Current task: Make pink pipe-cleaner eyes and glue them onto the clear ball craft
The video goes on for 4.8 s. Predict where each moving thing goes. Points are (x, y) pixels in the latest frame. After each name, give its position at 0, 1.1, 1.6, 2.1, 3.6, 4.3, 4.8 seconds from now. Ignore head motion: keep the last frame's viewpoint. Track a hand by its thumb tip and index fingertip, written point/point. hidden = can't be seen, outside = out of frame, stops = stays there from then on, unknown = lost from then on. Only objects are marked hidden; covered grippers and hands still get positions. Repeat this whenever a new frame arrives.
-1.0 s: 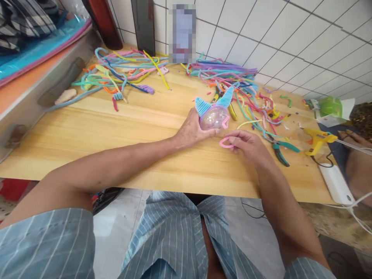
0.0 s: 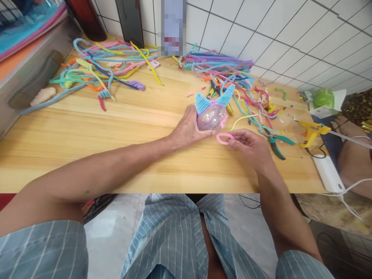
pink pipe-cleaner eye loop: (225, 139) hidden (221, 124) (213, 124) stops
left hand: (217, 135)/(205, 108) (214, 132)/(203, 107) (217, 134)/(206, 106) (222, 131)/(208, 112) (210, 126)/(205, 103) stops
right hand: (224, 139)/(226, 137) (224, 147)/(221, 150) (226, 116)/(230, 120) (221, 121)/(221, 122) (215, 121)/(218, 108) (219, 119)/(216, 108) (221, 118)/(216, 107)

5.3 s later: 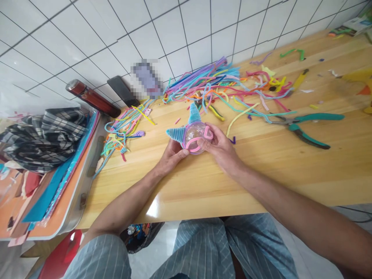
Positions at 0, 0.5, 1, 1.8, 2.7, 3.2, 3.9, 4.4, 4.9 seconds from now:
left hand: (190, 151)/(189, 127) (190, 151)/(188, 127) (189, 152)/(192, 141) (191, 153)/(195, 146) (192, 156)/(198, 141) (191, 153)/(196, 139) (191, 154)/(196, 133) (191, 155)/(196, 132) (191, 155)/(196, 140)

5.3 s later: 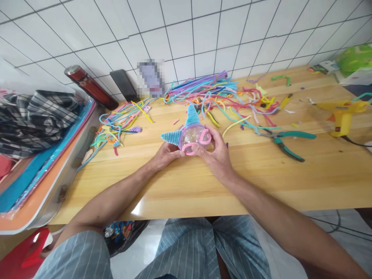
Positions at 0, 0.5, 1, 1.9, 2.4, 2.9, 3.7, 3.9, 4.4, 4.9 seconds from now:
pink pipe-cleaner eye loop: (189, 148) (187, 151) (186, 152) (196, 145) (196, 145) (194, 145) (193, 144) (193, 143) stops
left hand: (187, 154)/(191, 147) (187, 155)/(188, 149) (189, 155)/(188, 152) (188, 151)/(191, 133) (188, 152)/(191, 129) (187, 150)/(189, 128) (185, 148)/(193, 131) (185, 148)/(193, 132) (184, 147)/(192, 131) (185, 144)/(192, 129)
right hand: (191, 144)/(201, 125) (185, 149)/(205, 121) (184, 152)/(206, 120) (195, 141)/(205, 123) stops

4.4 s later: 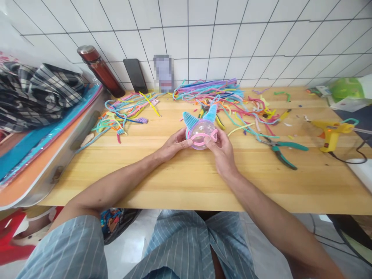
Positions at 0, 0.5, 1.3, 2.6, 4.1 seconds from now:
left hand: (193, 142)/(200, 129) (193, 140)/(199, 128) (194, 139)/(200, 124) (196, 138)/(195, 120) (194, 140)/(199, 129)
right hand: (204, 137)/(208, 127) (201, 138)/(211, 126) (201, 137)/(211, 125) (205, 135)/(210, 125) (196, 140)/(223, 120)

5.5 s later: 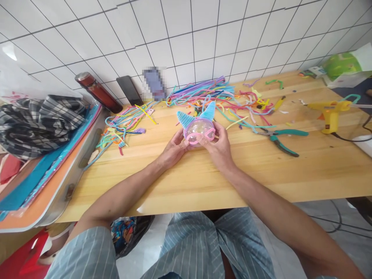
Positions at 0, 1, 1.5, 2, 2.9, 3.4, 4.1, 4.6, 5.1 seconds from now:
clear ball craft with blue ears: (199, 131) (199, 132) (199, 132) (199, 132) (199, 132) (199, 132) (200, 132) (197, 133) (190, 132)
right hand: (197, 136)/(209, 121) (195, 137)/(209, 121) (194, 138)/(208, 122) (193, 139)/(208, 122) (191, 139)/(207, 122) (190, 139)/(207, 123) (196, 136)/(206, 124) (199, 135)/(201, 131) (199, 137)/(199, 137)

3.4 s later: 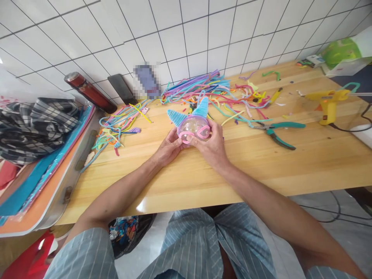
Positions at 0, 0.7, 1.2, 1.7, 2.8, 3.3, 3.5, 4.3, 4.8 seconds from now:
clear ball craft with blue ears: (194, 129) (194, 129) (190, 130) (183, 130) (192, 131) (192, 130) (191, 131) (190, 134) (189, 136)
pink pipe-cleaner eye loop: (187, 137) (189, 137) (194, 135) (192, 135) (185, 139) (189, 135) stops
left hand: (183, 139)/(186, 127) (184, 139)/(186, 126) (185, 138)/(185, 123) (182, 140)/(180, 120) (182, 143)/(187, 128) (183, 140)/(185, 127) (182, 139)/(184, 128) (183, 140)/(186, 128) (183, 141)/(184, 130)
right hand: (183, 136)/(201, 119) (190, 133)/(201, 121) (192, 133)/(196, 128) (192, 134)/(193, 134) (182, 138)/(201, 116) (188, 131)/(197, 123) (190, 130)/(197, 126) (190, 130)/(195, 129) (190, 131)/(196, 132)

